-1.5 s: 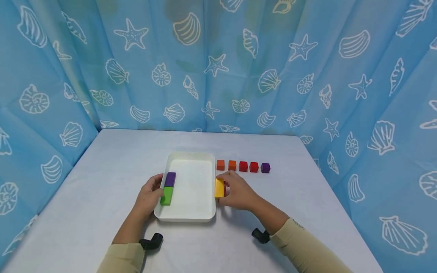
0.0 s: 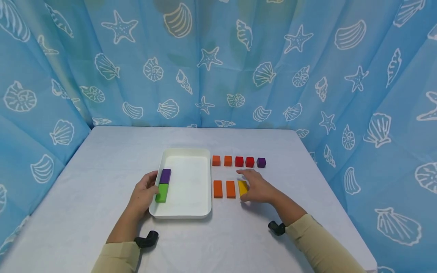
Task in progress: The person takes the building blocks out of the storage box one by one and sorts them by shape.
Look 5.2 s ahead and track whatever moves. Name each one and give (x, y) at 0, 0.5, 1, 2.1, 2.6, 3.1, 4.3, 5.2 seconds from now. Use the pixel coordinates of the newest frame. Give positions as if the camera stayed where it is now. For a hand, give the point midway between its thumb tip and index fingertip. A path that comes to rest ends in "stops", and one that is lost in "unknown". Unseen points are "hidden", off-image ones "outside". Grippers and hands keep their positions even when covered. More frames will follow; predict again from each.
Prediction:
green rectangular block: (162, 193) (162, 193) (161, 192) (169, 190) (190, 184) (227, 181) (255, 189) (254, 193)
right hand: (240, 183) (199, 170) (168, 188) (173, 189) (193, 182) (228, 181) (256, 188) (251, 184)

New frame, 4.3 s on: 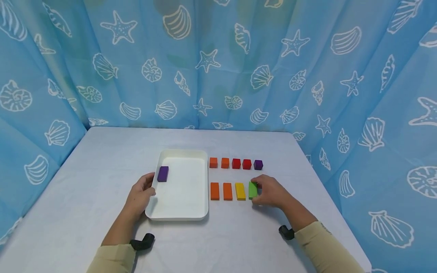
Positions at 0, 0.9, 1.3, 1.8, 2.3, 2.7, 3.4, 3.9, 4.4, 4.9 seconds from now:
purple rectangular block: (163, 174) (163, 174) (163, 174) (163, 174) (163, 173) (165, 175) (180, 175) (225, 181) (251, 184) (265, 192)
right hand: (253, 189) (248, 186) (222, 171) (173, 158) (169, 172) (170, 175) (185, 175) (226, 181) (251, 184) (264, 190)

